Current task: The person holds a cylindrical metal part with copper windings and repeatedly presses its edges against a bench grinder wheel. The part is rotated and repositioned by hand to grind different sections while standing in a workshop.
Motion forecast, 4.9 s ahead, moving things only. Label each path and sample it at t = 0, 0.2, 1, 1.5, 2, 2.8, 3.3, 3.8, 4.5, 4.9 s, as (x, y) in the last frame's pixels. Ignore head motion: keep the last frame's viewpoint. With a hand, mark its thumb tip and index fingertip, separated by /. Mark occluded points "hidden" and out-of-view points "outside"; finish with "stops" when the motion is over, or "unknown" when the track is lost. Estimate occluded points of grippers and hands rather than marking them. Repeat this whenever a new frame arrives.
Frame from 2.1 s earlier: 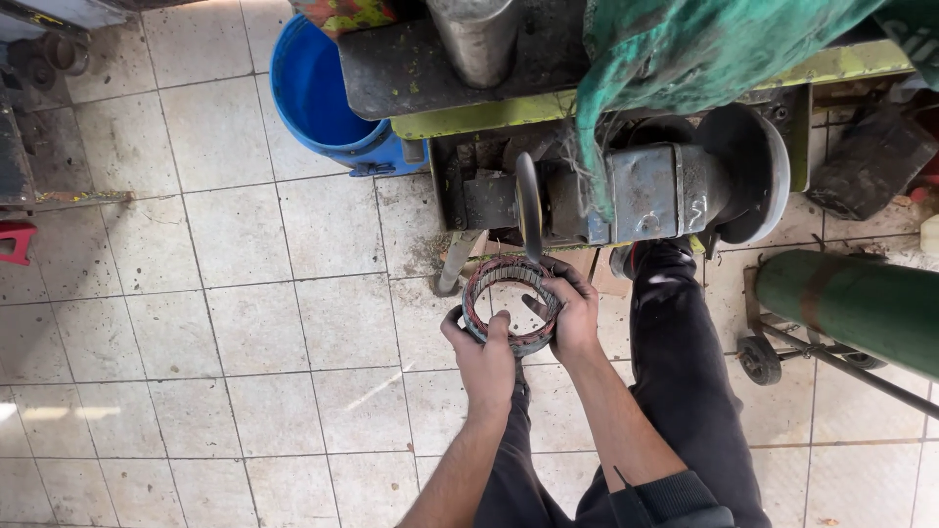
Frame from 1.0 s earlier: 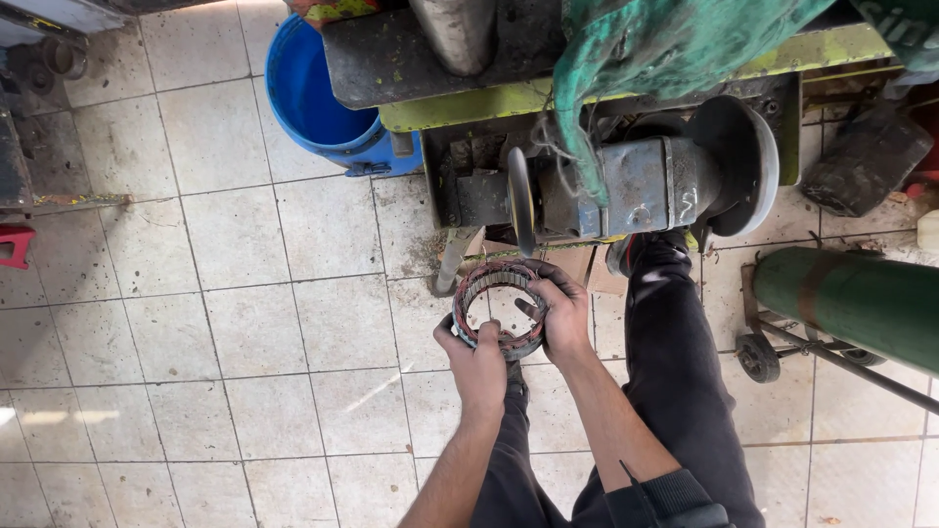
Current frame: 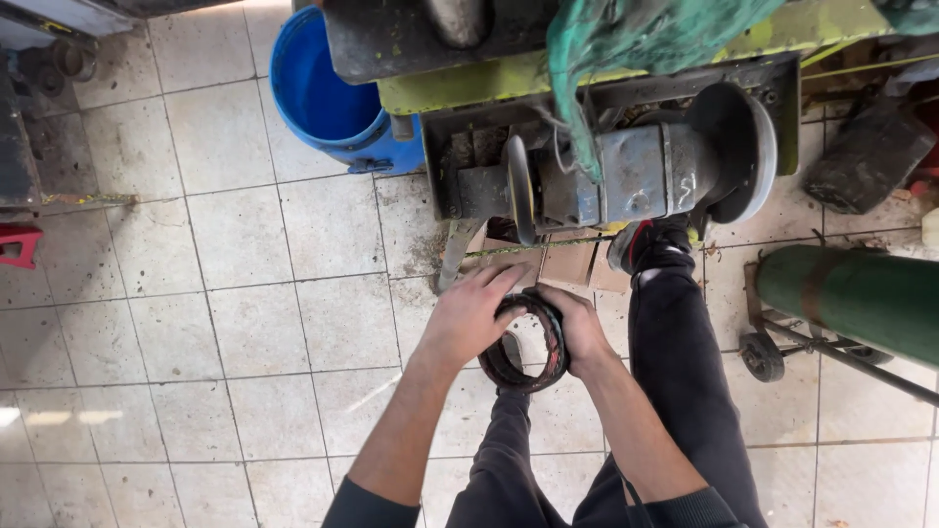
metal stator ring with copper windings: (522, 342) (525, 337) (529, 316) (535, 305) (527, 304) (528, 299) (530, 299) (539, 297) (500, 314) (497, 297)
left hand: (521, 306)/(521, 267) (516, 302)/(517, 286) (527, 285)/(513, 278) (536, 268)/(526, 268) (533, 264)/(522, 267) (536, 263)/(523, 263) (538, 265)/(525, 266) (550, 265)/(539, 262) (470, 308)/(477, 307) (465, 271)/(463, 288)
right hand: (541, 285)/(535, 296) (542, 283)/(538, 293) (553, 265)/(549, 276) (562, 256)/(558, 262) (553, 254)/(550, 259) (557, 252)/(551, 258) (561, 251)/(554, 261) (572, 252)/(565, 260) (536, 276)/(531, 280) (542, 269)/(533, 261)

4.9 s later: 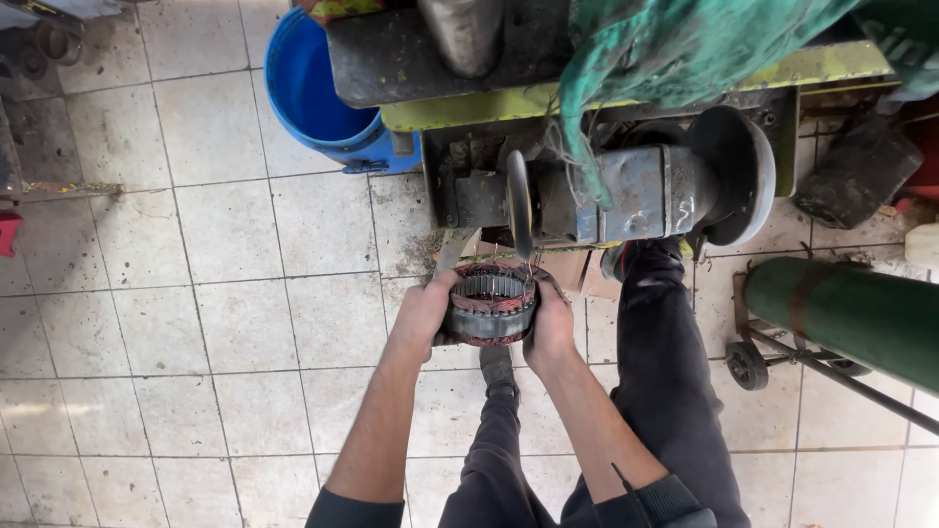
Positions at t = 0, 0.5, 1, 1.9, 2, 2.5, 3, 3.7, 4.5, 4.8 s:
metal stator ring with copper windings: (491, 304) (491, 300) (494, 299) (492, 303) (493, 303) (492, 308) (484, 335) (485, 328) (504, 308) (505, 306)
left hand: (458, 278)/(456, 294) (452, 274)/(455, 293) (459, 275)/(461, 293) (457, 280)/(461, 297) (457, 280)/(461, 296) (457, 289)/(462, 301) (456, 338)/(447, 324) (471, 336)/(446, 332) (495, 321)/(459, 315) (493, 318)/(459, 312)
right hand: (537, 276)/(528, 268) (533, 272)/(527, 264) (540, 268)/(534, 262) (540, 270)/(534, 269) (541, 271)/(534, 270) (539, 276)/(533, 275) (519, 287)/(513, 273) (528, 284)/(519, 280) (573, 266)/(543, 263) (575, 264)/(548, 262)

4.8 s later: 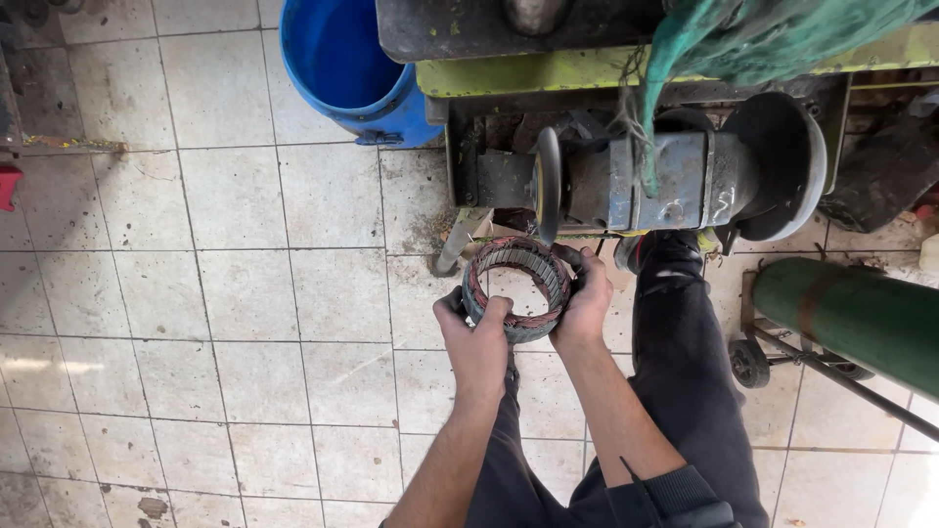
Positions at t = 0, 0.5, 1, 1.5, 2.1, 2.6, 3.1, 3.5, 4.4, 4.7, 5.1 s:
metal stator ring with copper windings: (516, 289) (514, 287) (507, 300) (504, 307) (506, 310) (508, 310) (520, 327) (543, 294) (557, 282) stops
left hand: (505, 301)/(468, 292) (503, 301)/(467, 292) (492, 315)/(460, 305) (488, 324)/(460, 316) (492, 327)/(462, 318) (514, 349)/(464, 324) (497, 348)/(479, 298) (520, 306)/(477, 301) (556, 248)/(544, 249) (561, 242)/(546, 244) (564, 237)/(547, 242)
right hand: (592, 251)/(563, 247) (592, 250)/(562, 246) (568, 263)/(553, 254) (536, 273)/(545, 262) (541, 271)/(546, 261) (592, 270)/(532, 262) (609, 264)/(538, 260) (577, 247)/(569, 274) (591, 236)/(579, 262) stops

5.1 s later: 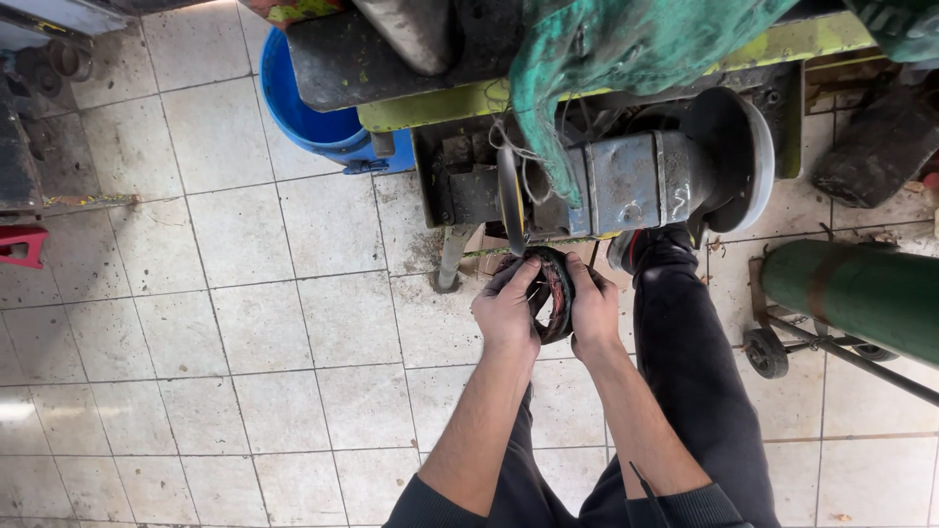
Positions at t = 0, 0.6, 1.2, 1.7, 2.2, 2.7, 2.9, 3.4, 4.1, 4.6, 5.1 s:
metal stator ring with copper windings: (540, 295) (538, 295) (537, 296) (528, 301) (514, 323) (513, 320) (511, 321) (509, 318) (507, 313) stops
left hand: (543, 255)/(529, 261) (540, 255)/(526, 262) (540, 259)/(526, 266) (537, 267)/(524, 273) (509, 297)/(495, 290) (507, 290)/(497, 283) (487, 312)/(464, 294) (450, 289)/(484, 281) (456, 263)/(466, 289) (453, 257)/(460, 294) (450, 275)/(475, 285)
right hand: (571, 250)/(560, 273) (568, 250)/(557, 274) (565, 251)/(554, 273) (561, 257)/(549, 279) (543, 272)/(541, 301) (544, 275)/(537, 303) (552, 271)/(537, 299) (547, 266)/(520, 283) (547, 273)/(527, 274) (544, 274)/(523, 277) (542, 275)/(521, 278)

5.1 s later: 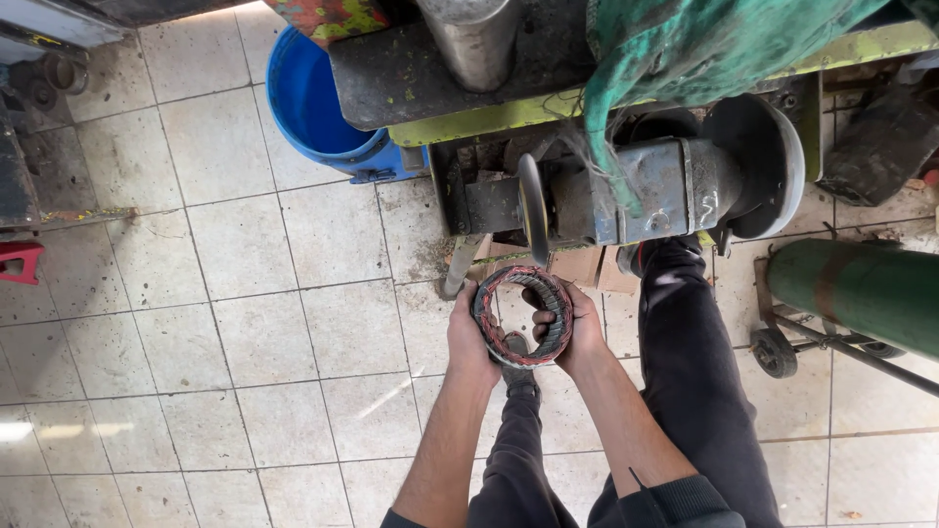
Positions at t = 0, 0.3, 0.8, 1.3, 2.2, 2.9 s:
metal stator ring with copper windings: (522, 315) (522, 318) (509, 339) (507, 308) (492, 299) (487, 303)
left hand: (470, 279)/(495, 287) (471, 272)/(485, 296) (453, 313)/(484, 327) (462, 275)/(474, 286) (460, 266)/(479, 268) (460, 269)/(480, 275)
right hand: (560, 276)/(537, 280) (558, 279)/(536, 281) (545, 295)/(534, 306) (559, 274)/(530, 276) (545, 260)/(523, 273) (540, 270)/(524, 279)

